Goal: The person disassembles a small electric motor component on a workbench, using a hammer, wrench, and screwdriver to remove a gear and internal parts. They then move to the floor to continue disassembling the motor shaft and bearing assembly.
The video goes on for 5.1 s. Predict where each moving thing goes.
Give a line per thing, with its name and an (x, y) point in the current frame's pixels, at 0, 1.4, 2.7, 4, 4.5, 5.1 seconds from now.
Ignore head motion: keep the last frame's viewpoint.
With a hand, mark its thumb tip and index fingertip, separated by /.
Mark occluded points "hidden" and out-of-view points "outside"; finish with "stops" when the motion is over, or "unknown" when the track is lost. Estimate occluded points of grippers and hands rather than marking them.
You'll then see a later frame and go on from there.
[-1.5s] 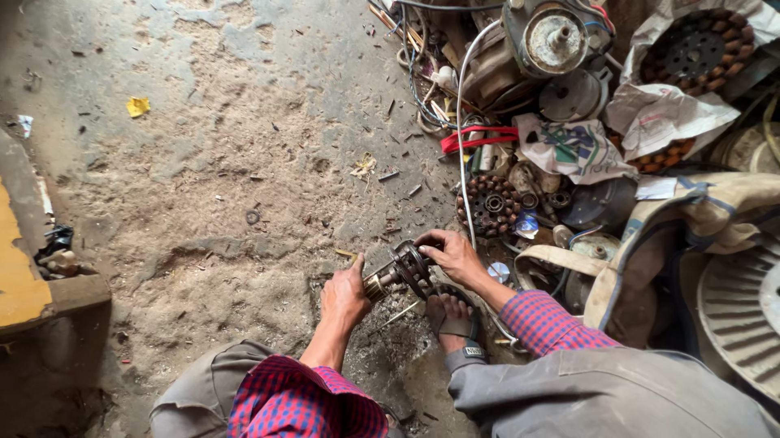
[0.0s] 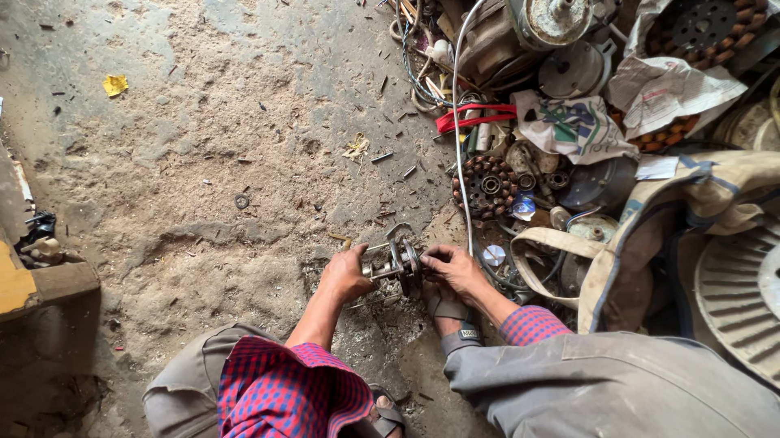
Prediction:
motor rotor with steel shaft: (368, 269) (366, 270) (367, 269) (363, 271) (364, 271) (349, 269)
left hand: (369, 281)/(369, 233) (368, 284)/(367, 237) (369, 282)/(373, 239) (378, 268)/(367, 253) (387, 265)/(367, 257) (371, 248)/(363, 269)
right hand: (417, 254)/(415, 254) (417, 252)/(417, 241) (418, 262)/(418, 251) (416, 262)/(413, 258) (410, 278)/(407, 252) (424, 263)/(414, 235)

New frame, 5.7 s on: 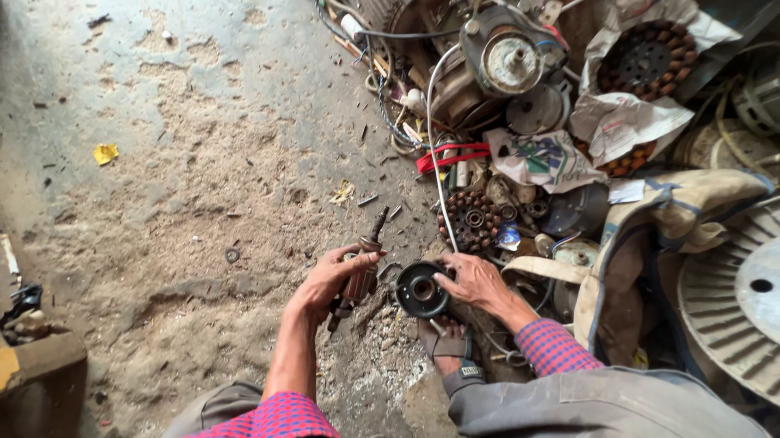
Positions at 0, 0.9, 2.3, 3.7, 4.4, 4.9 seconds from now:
motor rotor with steel shaft: (360, 275) (357, 269) (390, 287) (398, 295) (402, 291) (406, 293)
round black motor end cover with long bolts: (422, 290) (427, 240) (416, 217) stops
left hand: (375, 254)/(383, 253) (381, 256)/(376, 244) (420, 287)/(415, 276) (427, 295)/(424, 280) (427, 300)/(419, 280) (429, 302)/(420, 280)
right hand: (437, 275)/(439, 261) (436, 217)/(439, 212) (442, 236)/(429, 211) (451, 238)/(459, 242) (450, 248)/(460, 243) (452, 251)/(465, 250)

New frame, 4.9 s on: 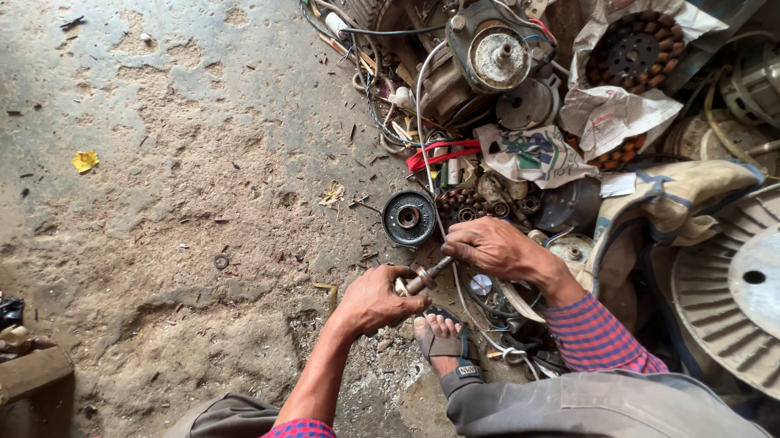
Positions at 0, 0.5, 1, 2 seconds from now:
motor rotor with steel shaft: (400, 294) (399, 282) (401, 276) (405, 255)
left hand: (423, 303)/(414, 280) (424, 294)/(414, 276) (419, 283)/(403, 257) (420, 271)/(408, 247)
right hand: (445, 251)/(458, 248) (439, 262)/(436, 248) (420, 250)/(426, 249) (453, 218)/(454, 191)

